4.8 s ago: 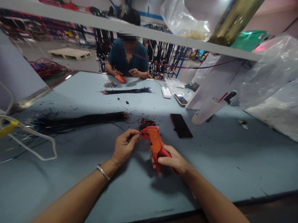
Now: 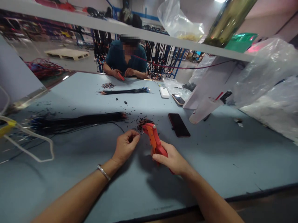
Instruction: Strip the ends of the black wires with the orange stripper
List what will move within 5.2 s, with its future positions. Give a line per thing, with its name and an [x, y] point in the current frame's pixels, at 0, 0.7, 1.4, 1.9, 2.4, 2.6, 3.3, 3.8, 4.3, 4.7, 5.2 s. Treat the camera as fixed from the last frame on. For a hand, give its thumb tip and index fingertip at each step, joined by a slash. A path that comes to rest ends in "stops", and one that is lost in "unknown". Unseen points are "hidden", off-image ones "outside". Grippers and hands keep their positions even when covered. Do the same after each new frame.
orange and red wire stripper: [155, 140] [148, 144] [148, 141] [150, 138] [161, 136] [165, 133] [163, 134] [157, 137] [147, 145] [156, 138] [154, 141]
left hand: [140, 136]/[139, 139] [148, 142]/[146, 143] [146, 141]/[145, 142] [143, 137]/[143, 138] [140, 133]/[140, 131] [140, 133]/[141, 131] [136, 132]/[138, 133] [138, 132]/[138, 134] [140, 134]/[139, 135] [137, 132]/[137, 134] [139, 133]/[140, 134]
right hand: [153, 155]/[153, 151] [154, 151]/[150, 136] [153, 148]/[151, 142] [153, 146]/[152, 141] [164, 139]/[157, 138] [167, 137]/[161, 134] [164, 138]/[160, 136] [154, 154]/[152, 141] [155, 154]/[149, 136] [159, 156]/[151, 146] [161, 156]/[152, 149]

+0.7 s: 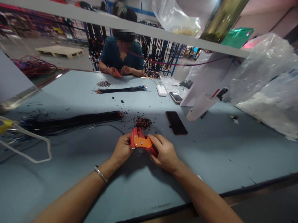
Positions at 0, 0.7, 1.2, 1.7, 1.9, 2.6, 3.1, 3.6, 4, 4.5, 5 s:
orange and red wire stripper: [145, 143] [146, 140] [147, 137] [158, 135] [162, 132] [160, 133] [154, 136] [144, 145] [152, 137] [151, 140] [152, 141]
thin black wire: [114, 127] [114, 127] [114, 125] [116, 123] [117, 123] [115, 121] [114, 122] stops
left hand: [145, 141]/[143, 142] [142, 140]/[142, 141] [139, 136]/[140, 137] [137, 133]/[137, 130] [137, 132]/[137, 130] [132, 131]/[134, 133] [134, 131]/[135, 134] [136, 134]/[136, 135] [133, 131]/[134, 134] [135, 133]/[136, 134] [136, 132]/[137, 133]
right hand: [151, 151]/[147, 135] [150, 148]/[148, 141] [150, 145]/[149, 141] [161, 138]/[154, 137] [164, 136]/[158, 133] [161, 137]/[157, 135] [152, 153]/[149, 140] [152, 153]/[146, 135] [156, 156]/[147, 146] [158, 155]/[149, 148] [158, 156]/[149, 149]

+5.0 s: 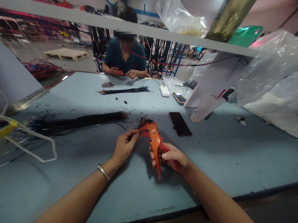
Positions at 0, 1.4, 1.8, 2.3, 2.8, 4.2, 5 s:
right hand: [163, 157]/[153, 150] [157, 158]/[154, 153] [154, 158]/[155, 155] [154, 158]/[156, 156] [154, 157]/[155, 154] [162, 156]/[152, 152] [160, 157]/[152, 155]

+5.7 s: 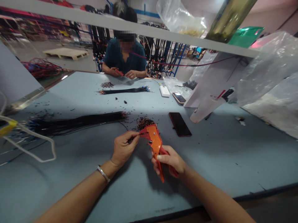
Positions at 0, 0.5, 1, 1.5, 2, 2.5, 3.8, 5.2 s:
orange and red wire stripper: [156, 143] [157, 142] [171, 131] [159, 138] [143, 148] [147, 140] [159, 134] [155, 143]
left hand: [138, 136]/[141, 137] [140, 136]/[141, 137] [138, 134]/[140, 136] [140, 135]/[140, 136] [143, 139]/[141, 137] [145, 140]/[143, 142] [137, 132]/[137, 135] [129, 128]/[129, 130]
right hand: [157, 157]/[154, 156] [156, 155]/[157, 156] [169, 142]/[164, 140] [157, 152]/[155, 148] [148, 154]/[147, 141] [151, 148]/[149, 135] [159, 144]/[154, 140] [160, 155]/[158, 139]

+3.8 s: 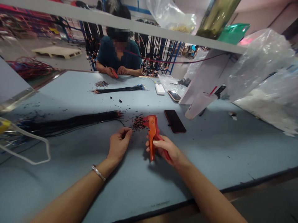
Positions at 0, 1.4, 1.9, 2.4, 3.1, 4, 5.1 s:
orange and red wire stripper: [154, 132] [150, 140] [141, 160] [145, 139] [147, 127] [156, 128] [151, 145]
left hand: [132, 130]/[132, 133] [123, 127]/[123, 128] stops
right hand: [153, 141]/[148, 138] [155, 152]/[153, 137] [151, 171]/[145, 153] [152, 150]/[146, 135] [160, 127]/[148, 124] [164, 136]/[159, 125] [159, 153]/[155, 141]

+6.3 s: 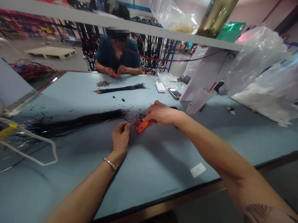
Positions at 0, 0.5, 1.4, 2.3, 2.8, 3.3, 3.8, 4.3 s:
orange and red wire stripper: [144, 125] [140, 124] [154, 132] [153, 129] [155, 130] [155, 132] [155, 134] [154, 135]
left hand: [130, 124]/[130, 126] [128, 124]/[128, 125] [137, 125]/[137, 128] [137, 126]/[139, 127] [138, 126]/[139, 126] [139, 127]/[139, 127] [139, 128]/[139, 131] [139, 129]/[140, 130]
right hand: [155, 121]/[147, 122] [151, 121]/[141, 120] [164, 137]/[158, 128] [163, 138]/[154, 136] [161, 142]/[152, 136] [160, 146]/[151, 139] [160, 147]/[151, 141] [159, 148]/[152, 144]

